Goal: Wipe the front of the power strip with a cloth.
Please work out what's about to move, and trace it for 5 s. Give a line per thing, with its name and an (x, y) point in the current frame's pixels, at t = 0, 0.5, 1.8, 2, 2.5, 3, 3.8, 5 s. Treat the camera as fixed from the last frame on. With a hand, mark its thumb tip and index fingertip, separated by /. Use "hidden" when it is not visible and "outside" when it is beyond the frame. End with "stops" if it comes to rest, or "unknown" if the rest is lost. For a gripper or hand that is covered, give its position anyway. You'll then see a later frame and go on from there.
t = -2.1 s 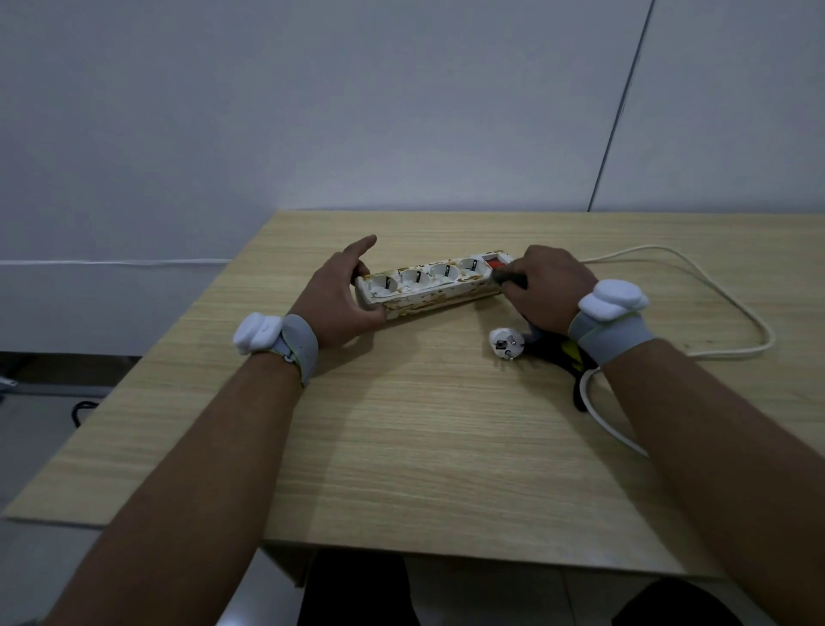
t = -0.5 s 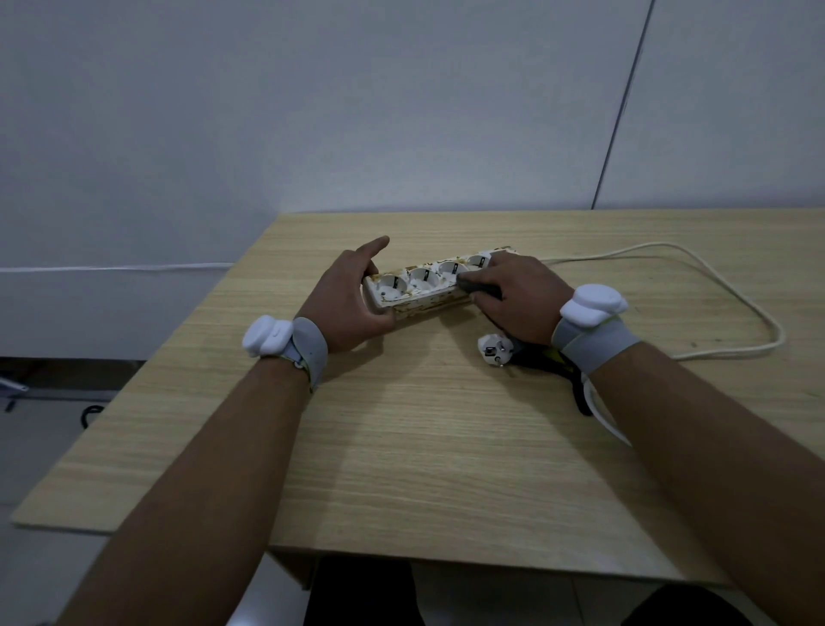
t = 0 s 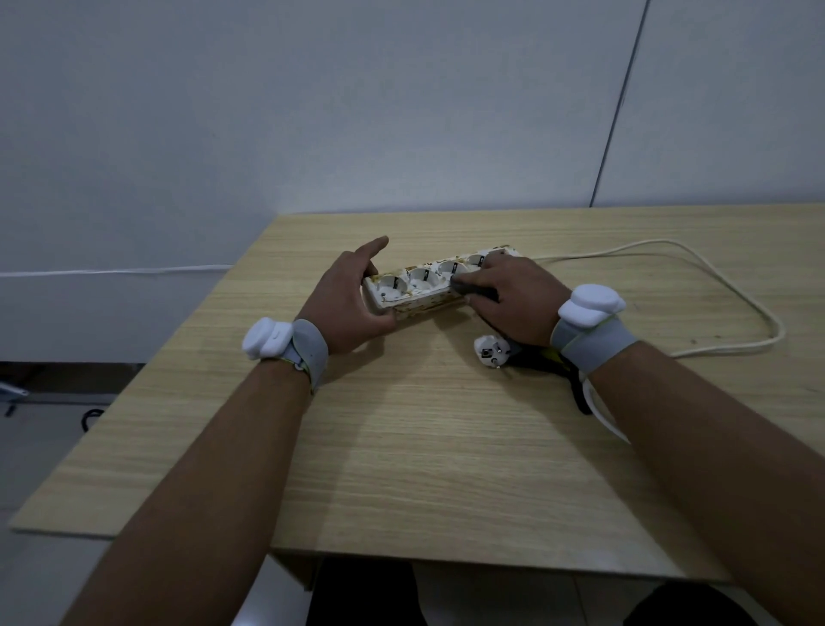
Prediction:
white power strip: (441, 281) (440, 276) (438, 276) (438, 277) (441, 275) (441, 275) (448, 265) (446, 259)
dark grey and yellow cloth: (534, 355) (518, 361) (514, 357) (514, 358) (519, 353) (520, 351) (492, 371) (485, 367)
left hand: (390, 313)/(385, 236) (393, 308)/(382, 229) (403, 303)/(392, 222) (402, 306)/(391, 225) (403, 304)/(393, 224) (403, 302)/(392, 223) (405, 308)/(391, 220) (408, 305)/(388, 215)
right hand: (465, 289)/(451, 273) (448, 294)/(432, 277) (458, 284)/(447, 262) (462, 283)/(449, 263) (469, 274)/(459, 256) (472, 276)/(464, 259) (424, 302)/(412, 275) (425, 294)/(411, 269)

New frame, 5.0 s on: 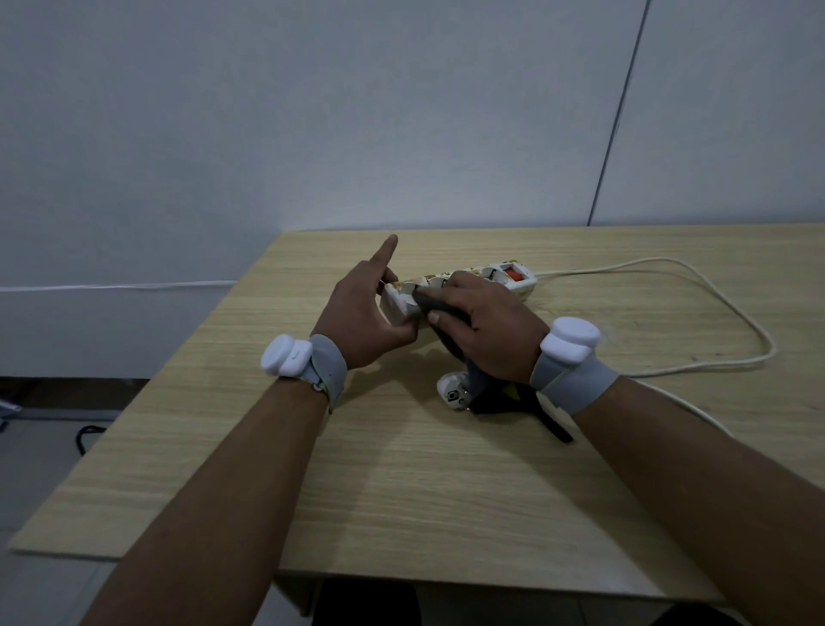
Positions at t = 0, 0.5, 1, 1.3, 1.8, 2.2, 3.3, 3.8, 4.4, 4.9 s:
white power strip: (451, 278) (466, 281) (469, 278) (457, 290) (459, 298) (461, 297) (450, 312) (409, 327) stops
dark grey and yellow cloth: (490, 385) (493, 392) (495, 391) (520, 386) (569, 357) (571, 351) (536, 351) (449, 334) (451, 327) (455, 339)
left hand: (413, 322)/(393, 235) (418, 325)/(398, 237) (416, 326)/(398, 238) (411, 329)/(392, 241) (408, 331)/(390, 244) (407, 331)/(392, 247) (381, 311)/(359, 350) (387, 283)/(391, 261) (395, 301)/(366, 294) (396, 313)/(371, 347)
right hand: (431, 312)/(416, 287) (424, 322)/(403, 302) (430, 319)/(409, 304) (457, 315)/(437, 296) (537, 288)/(524, 277) (549, 282)/(538, 275) (490, 280)/(478, 265) (398, 266)/(401, 259) (408, 265)/(413, 260) (407, 285)/(410, 279)

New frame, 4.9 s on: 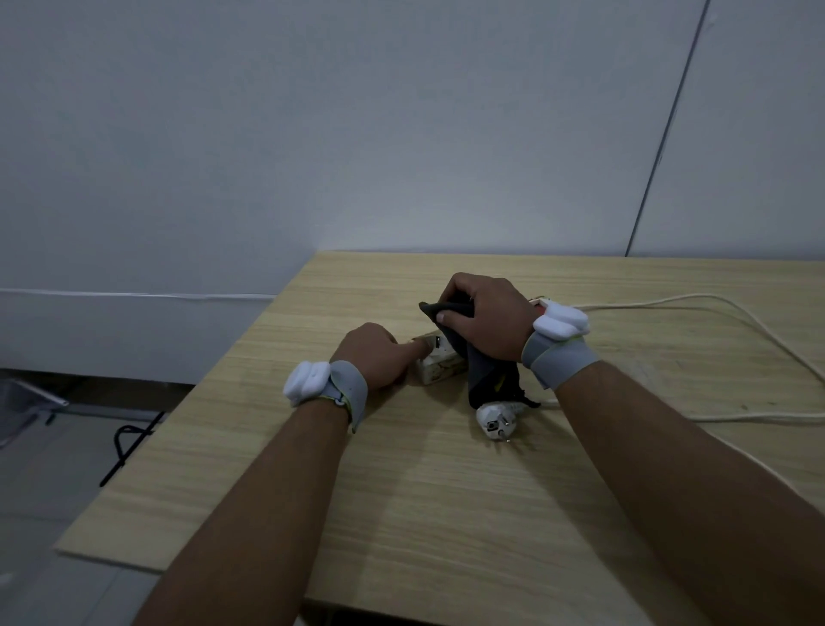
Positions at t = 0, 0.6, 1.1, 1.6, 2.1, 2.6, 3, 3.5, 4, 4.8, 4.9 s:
white power strip: (442, 355) (443, 351) (481, 331) (444, 334) (483, 320) (482, 319) (444, 325) (441, 323) (455, 324) (480, 322) (481, 321)
dark grey and yellow cloth: (486, 370) (493, 369) (482, 384) (488, 377) (489, 375) (490, 372) (489, 370) (482, 367) (497, 357) (544, 350) (531, 353)
left hand: (427, 340)/(401, 372) (430, 371)/(405, 310) (423, 367)/(407, 334) (432, 356)/(415, 319) (431, 351)/(415, 315) (432, 352)/(414, 314) (437, 350)/(417, 314) (438, 347)/(418, 312) (439, 350)/(418, 312) (424, 362)/(411, 320) (424, 364)/(411, 320)
right hand: (440, 314)/(443, 308) (444, 315)/(446, 308) (425, 333)/(411, 322) (446, 304)/(436, 301) (432, 334)/(414, 328) (437, 328)/(417, 321) (449, 297)/(442, 294) (443, 298)/(437, 293) (453, 295)/(445, 289) (508, 283)/(506, 281) (492, 286)/(487, 282)

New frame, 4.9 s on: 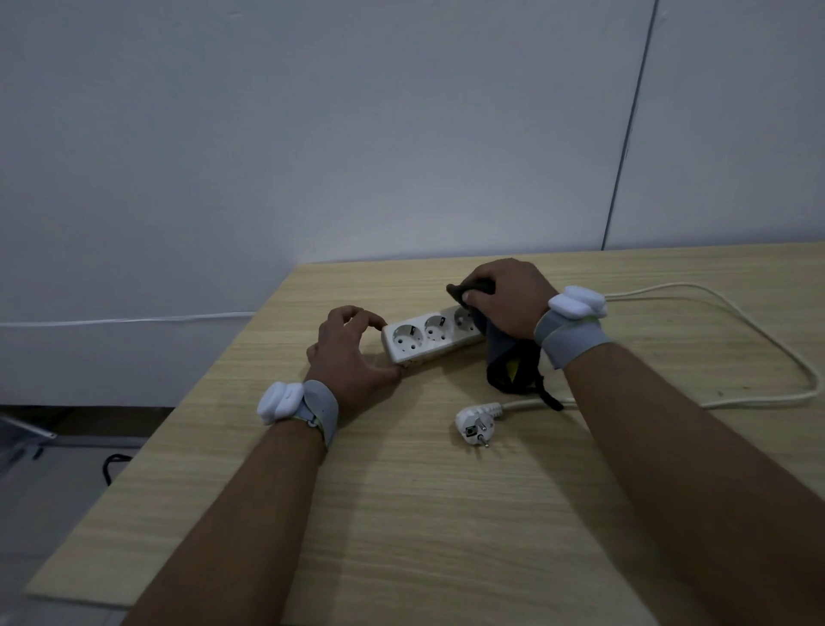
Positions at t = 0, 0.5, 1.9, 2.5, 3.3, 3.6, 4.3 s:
white power strip: (452, 327) (452, 329) (430, 341) (419, 339) (433, 337) (433, 336) (444, 329)
dark grey and yellow cloth: (509, 354) (536, 351) (496, 375) (483, 387) (491, 374) (512, 376) (526, 369)
left hand: (403, 372)/(387, 330) (397, 372)/(382, 334) (418, 348)/(393, 275) (418, 345)/(393, 276) (416, 346)/(394, 277) (414, 347)/(394, 279) (454, 336)/(426, 272)
right hand: (465, 290)/(462, 286) (501, 292)/(499, 290) (447, 319)/(427, 317) (436, 329)/(429, 330) (441, 315)/(416, 314) (459, 331)/(438, 338) (472, 322)/(453, 326)

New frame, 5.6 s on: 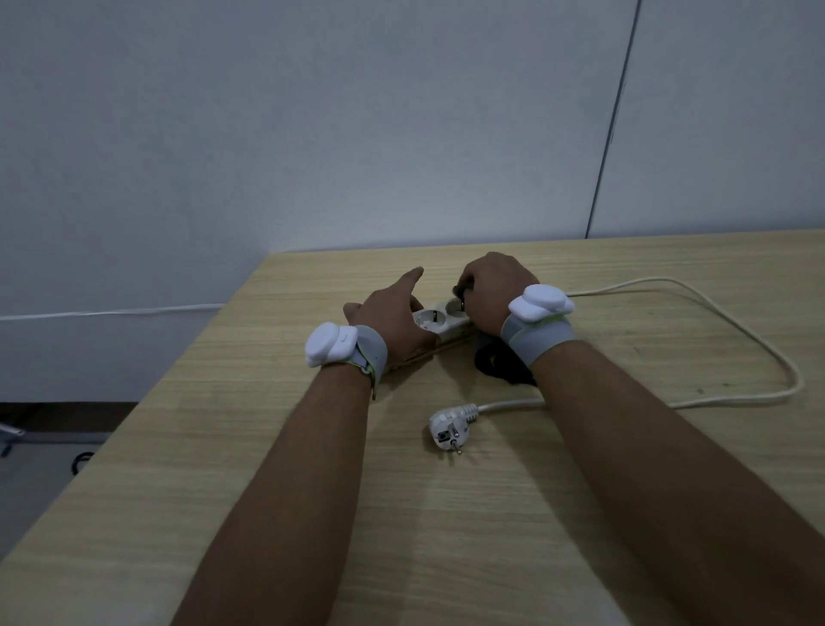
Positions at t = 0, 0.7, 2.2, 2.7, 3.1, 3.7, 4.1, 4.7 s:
dark grey and yellow cloth: (500, 359) (537, 346) (562, 342) (572, 346) (536, 350) (532, 347) (534, 346) (562, 344)
left hand: (442, 325)/(420, 257) (438, 332)/(425, 262) (437, 332)/(424, 266) (438, 332)/(427, 272) stops
right hand: (464, 292)/(460, 288) (491, 288)/(477, 286) (519, 287)/(502, 286) (511, 293)/(496, 299) (489, 293)/(480, 296) (486, 293)/(482, 294) (481, 294)/(478, 290) (508, 293)/(488, 303)

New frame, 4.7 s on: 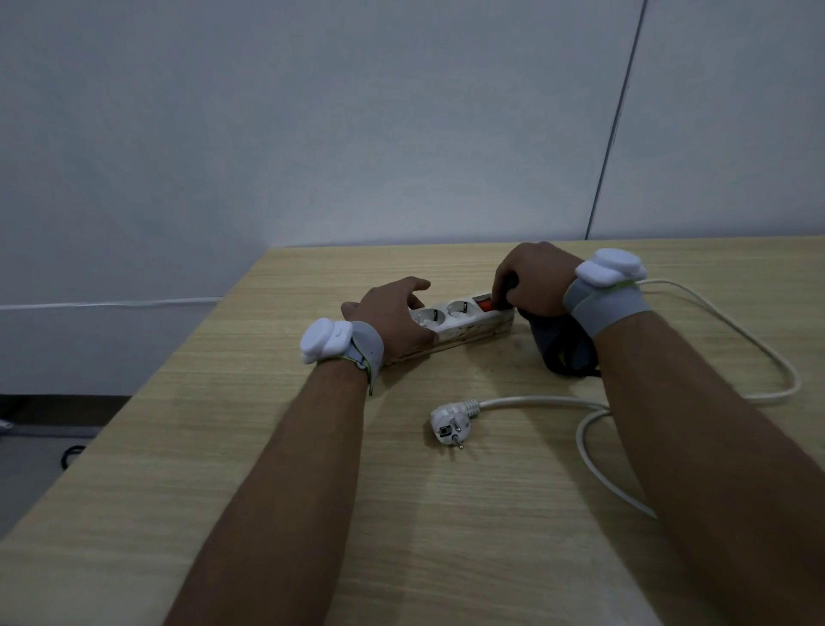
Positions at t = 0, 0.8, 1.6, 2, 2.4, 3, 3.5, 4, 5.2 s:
white power strip: (446, 323) (444, 320) (426, 328) (416, 329) (387, 321) (443, 291) (430, 295) (411, 303) (408, 302)
dark grey and yellow cloth: (562, 342) (534, 346) (519, 354) (512, 347) (455, 366) (444, 381) (451, 370) (464, 343) (488, 361)
left hand: (437, 328)/(428, 274) (436, 327)/(428, 270) (394, 358)/(374, 290) (358, 371)/(343, 335) (363, 346)/(350, 306) (373, 336)/(360, 292) (383, 331)/(365, 286) (386, 330)/(366, 290) (388, 329)/(372, 286)
right hand: (510, 291)/(489, 300) (482, 288)/(472, 285) (461, 300)/(459, 301) (455, 286)/(449, 287) (393, 300)/(383, 290) (386, 309)/(372, 311) (409, 295)/(398, 293) (427, 276)/(406, 276) (435, 291)/(433, 300)

